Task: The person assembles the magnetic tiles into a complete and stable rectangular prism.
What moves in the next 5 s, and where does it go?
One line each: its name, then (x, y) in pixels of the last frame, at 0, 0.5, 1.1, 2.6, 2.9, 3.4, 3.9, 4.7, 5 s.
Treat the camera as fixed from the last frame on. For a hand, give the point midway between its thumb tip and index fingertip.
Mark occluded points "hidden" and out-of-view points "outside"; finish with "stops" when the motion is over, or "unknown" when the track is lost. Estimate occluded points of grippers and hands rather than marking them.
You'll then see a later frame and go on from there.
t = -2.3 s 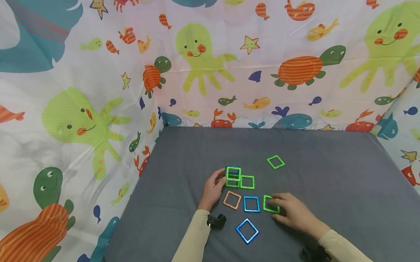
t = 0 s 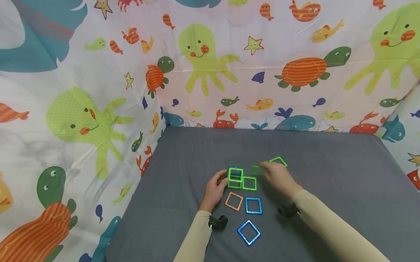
green square magnetic tile: (258, 171) (252, 171) stops
right hand: (262, 167) (256, 167) (253, 169) (251, 170) (251, 170) (251, 170) (262, 164) (275, 165) (276, 168)

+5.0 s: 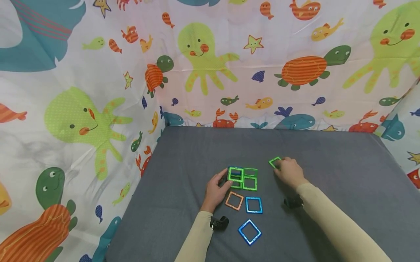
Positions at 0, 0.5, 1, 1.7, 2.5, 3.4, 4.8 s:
green square magnetic tile: (276, 163) (276, 171) (277, 179) (274, 179) (257, 178) (250, 176) (252, 176)
right hand: (276, 167) (279, 176) (280, 184) (278, 185) (261, 184) (257, 183) (255, 180)

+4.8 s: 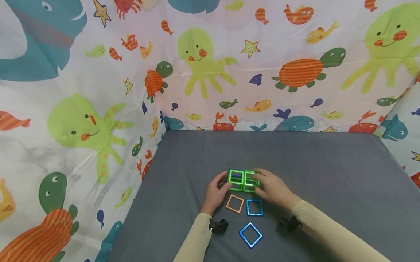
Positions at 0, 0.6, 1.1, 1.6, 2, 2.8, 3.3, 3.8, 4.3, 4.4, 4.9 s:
left hand: (230, 176) (245, 178) (252, 178) (253, 179) (252, 178) (251, 179) (251, 180) (249, 180) (248, 178) (245, 174) (231, 169)
right hand: (255, 182) (264, 175) (261, 177) (257, 175) (257, 174) (265, 179) (269, 192) (256, 208) (252, 209) (254, 209) (261, 206)

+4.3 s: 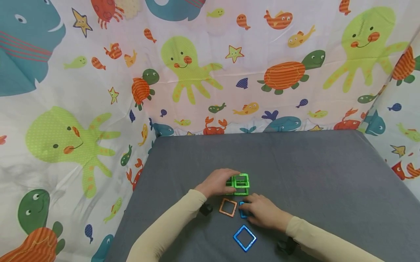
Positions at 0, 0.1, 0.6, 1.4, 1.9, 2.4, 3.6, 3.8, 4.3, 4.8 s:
blue square magnetic tile: (245, 210) (246, 209) (254, 212) (265, 201) (264, 198) (258, 189) (250, 183) stops
left hand: (239, 180) (236, 177) (222, 172) stops
right hand: (244, 212) (246, 212) (253, 208) (261, 194) (260, 190) (257, 179) (249, 175) stops

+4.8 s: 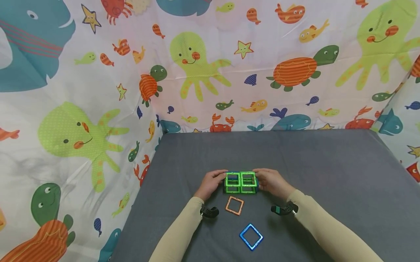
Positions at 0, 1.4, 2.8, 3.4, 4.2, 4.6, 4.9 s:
blue square magnetic tile: (257, 183) (257, 183) (257, 183) (257, 183) (256, 182) (256, 180) (255, 171)
left hand: (229, 171) (229, 171) (230, 172) (238, 172) (229, 165) stops
right hand: (255, 172) (254, 172) (254, 172) (254, 172) (269, 180) (264, 186) (262, 179)

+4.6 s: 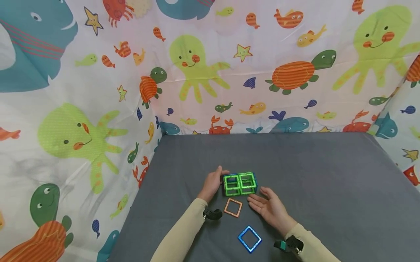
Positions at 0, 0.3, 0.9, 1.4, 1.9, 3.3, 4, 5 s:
green square magnetic tile: (247, 180) (246, 174) (245, 168) stops
blue square magnetic tile: (255, 182) (253, 173) (248, 162) (244, 164) stops
orange square magnetic tile: (233, 207) (233, 207) (233, 207) (233, 207) (233, 207) (229, 206) (235, 216) (266, 209)
left hand: (226, 168) (226, 168) (230, 174) (235, 180) (235, 182) (239, 182) stops
right hand: (263, 188) (261, 180) (261, 171) (259, 171) (258, 174) (227, 212) (235, 217) (266, 205)

